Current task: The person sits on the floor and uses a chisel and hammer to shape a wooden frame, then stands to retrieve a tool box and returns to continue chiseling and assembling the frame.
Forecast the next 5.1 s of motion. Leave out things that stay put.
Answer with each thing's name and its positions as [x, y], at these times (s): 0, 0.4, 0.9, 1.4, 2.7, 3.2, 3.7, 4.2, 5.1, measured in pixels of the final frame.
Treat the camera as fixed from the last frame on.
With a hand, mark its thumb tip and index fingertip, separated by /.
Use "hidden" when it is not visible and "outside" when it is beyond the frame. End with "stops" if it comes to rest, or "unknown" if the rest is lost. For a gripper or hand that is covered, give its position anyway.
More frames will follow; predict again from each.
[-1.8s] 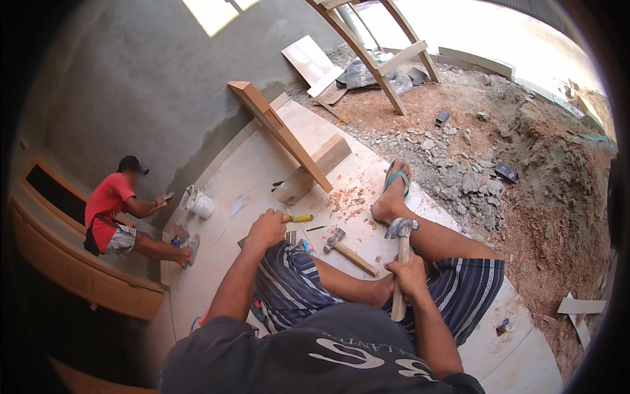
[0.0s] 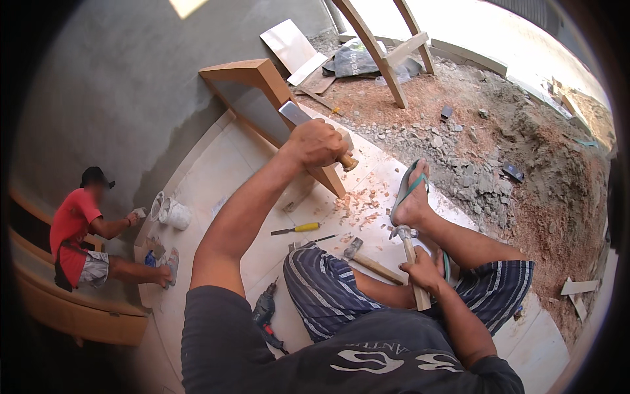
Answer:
claw hammer with wooden handle: [412, 264] [377, 238] [339, 210] [337, 211] [336, 202] [342, 201] [376, 216] [378, 220] [382, 222]
left hand: [344, 154]/[327, 152] [344, 154]/[328, 152] [343, 153]/[326, 152] [338, 155]/[323, 153] [341, 152]/[326, 149] [342, 148]/[327, 146] [352, 145]/[338, 146] [353, 154]/[335, 153] [357, 151]/[335, 151]
right hand: [403, 265]/[406, 256] [367, 227]/[366, 225] [336, 190]/[333, 189] [331, 189]/[328, 192] [335, 179]/[333, 183] [338, 179]/[335, 183] [368, 203]/[365, 206] [371, 206]/[370, 209] [374, 210]/[373, 212]

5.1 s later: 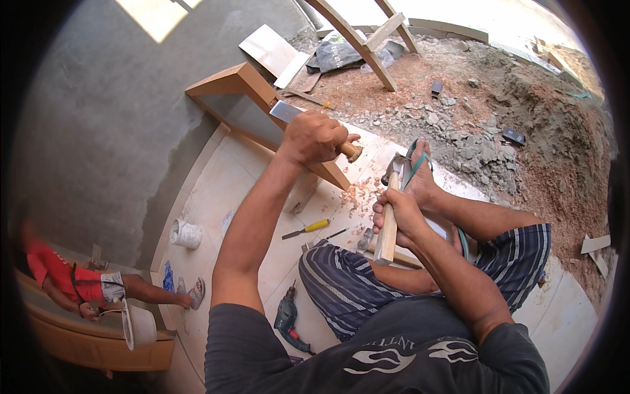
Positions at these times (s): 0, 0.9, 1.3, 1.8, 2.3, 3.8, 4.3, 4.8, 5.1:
wide chisel with wooden handle: [315, 131] [312, 114] [312, 110] [331, 180] [317, 247] [222, 89] [250, 74] [262, 65] [266, 60]
claw hammer with wooden handle: [391, 207] [391, 193] [373, 145] [427, 208] [430, 249] [425, 248] [427, 243] [413, 212] [385, 51]
left hand: [354, 138]/[331, 142] [348, 115]/[324, 118] [347, 109]/[328, 112] [350, 188]/[345, 186] [332, 242]/[330, 242] [212, 58]/[228, 69] [260, 38]/[257, 53] [285, 44]/[281, 54] [290, 45]/[288, 51]
right hand: [381, 196]/[381, 198] [373, 194]/[385, 187] [361, 148]/[367, 150] [409, 218]/[413, 205] [417, 251]/[425, 249] [414, 249]/[418, 247] [415, 241]/[417, 236] [407, 218]/[405, 199] [360, 55]/[371, 0]

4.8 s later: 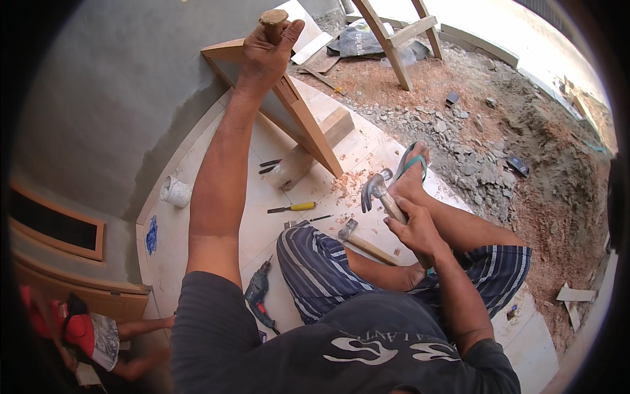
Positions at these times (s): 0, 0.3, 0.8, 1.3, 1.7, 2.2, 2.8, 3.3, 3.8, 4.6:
wide chisel with wooden handle: [274, 41] [279, 37] [271, 40] [279, 60] [264, 43] [274, 47] [274, 57] [269, 57] [265, 52] [278, 54]
claw hammer with wooden handle: [397, 214] [394, 51] [351, 38] [309, 35] [386, 55] [380, 66] [322, 54] [351, 49] [382, 71] [357, 60]
left hand: [300, 25]/[295, 33] [306, 26]/[303, 32] [284, 25]/[284, 24] [291, 32]/[291, 40] [285, 21]/[281, 30] [292, 37]/[290, 40] [282, 34]/[285, 33] [276, 38]/[277, 45] [287, 32]/[285, 38] [295, 33]/[294, 37]
right hand: [390, 219]/[392, 199] [366, 51]/outside [318, 27]/[319, 8] [312, 41]/[308, 26] [349, 36]/[352, 1] [343, 42]/[352, 4] [322, 40]/[322, 39] [336, 43]/[338, 22] [364, 71]/[370, 43] [334, 39]/[331, 23]

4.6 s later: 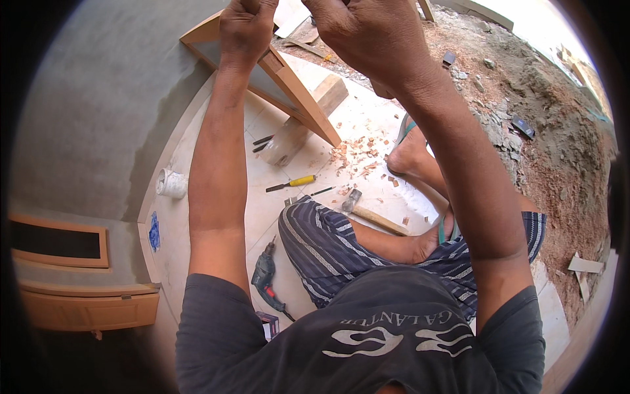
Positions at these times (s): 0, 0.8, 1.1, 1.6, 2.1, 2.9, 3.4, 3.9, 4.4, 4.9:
wide chisel with wooden handle: [256, 22] [251, 23] [258, 33] [239, 26] [262, 22] [206, 114] [267, 215] [278, 208] [276, 207] [280, 204]
claw hammer with wooden handle: [345, 10] outside [306, 10] [381, 20] [379, 22] [428, 169] [400, 203] [400, 194] [399, 196] [404, 199]
left hand: outside/[272, 2] [264, 1]/[263, 5] [269, 1]/[269, 11] outside/[256, 10] [274, 9]/[274, 7] [225, 98]/[226, 106] [274, 214]/[272, 206] [286, 214]/[292, 209] [297, 211]/[295, 200] [300, 202]/[299, 196]
right hand: outside outside [311, 17]/outside [353, 13]/outside [323, 9]/outside [417, 174]/[416, 148] [396, 208]/[399, 190] [399, 199]/[400, 178] [398, 202]/[401, 186] [412, 212]/[416, 203]

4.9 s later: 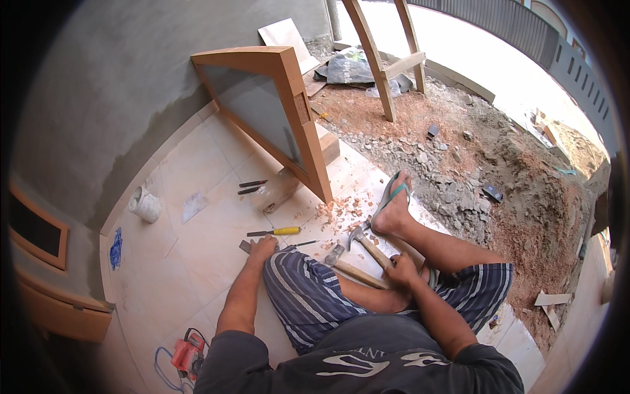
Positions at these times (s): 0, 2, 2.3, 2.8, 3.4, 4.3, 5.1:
wide chisel with wooden handle: [258, 250] [345, 139] [344, 128] [338, 124] [335, 123] [336, 118] [337, 114]
claw hammer with wooden handle: [380, 256] [376, 256] [377, 256] [379, 257] [379, 257] [398, 211] [385, 178]
left hand: [278, 250]/[277, 244] [388, 168]/[362, 165] [393, 148]/[363, 154] [389, 132]/[360, 143] [386, 133]/[356, 143] [377, 124]/[357, 134] [381, 115]/[358, 126]
right hand: [387, 268]/[391, 260] [386, 269]/[389, 261] [386, 271]/[390, 263] [388, 270]/[391, 262] [388, 270]/[391, 263] [379, 209]/[384, 209] [368, 199]/[374, 200]

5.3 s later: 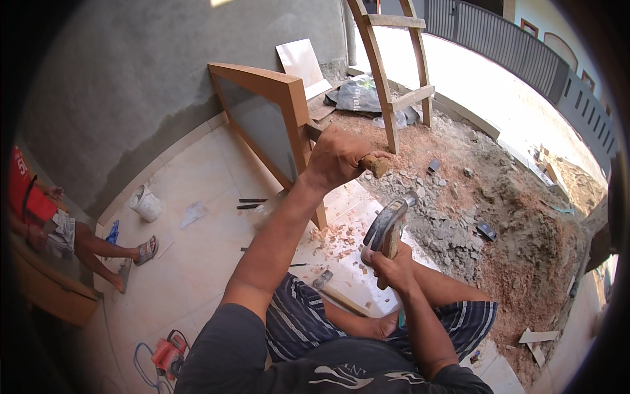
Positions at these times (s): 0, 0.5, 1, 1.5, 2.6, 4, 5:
wide chisel with wooden handle: [343, 146] [347, 173] [344, 151] [346, 163] [340, 173] [350, 169] [344, 162]
claw hammer with wooden handle: [389, 246] [406, 274] [401, 275] [402, 275] [395, 273] [416, 279] [408, 280]
left hand: [380, 158]/[356, 160] [378, 179]/[362, 182] [387, 156]/[358, 163] [388, 170]/[361, 177] [379, 182]/[352, 186] [384, 173]/[366, 183] [377, 161]/[359, 172]
right hand: [372, 253]/[376, 253] [392, 280]/[393, 280] [388, 279]/[392, 281] [388, 282]/[392, 282] [381, 283]/[382, 282] [404, 281]/[403, 286] [397, 283]/[400, 285]

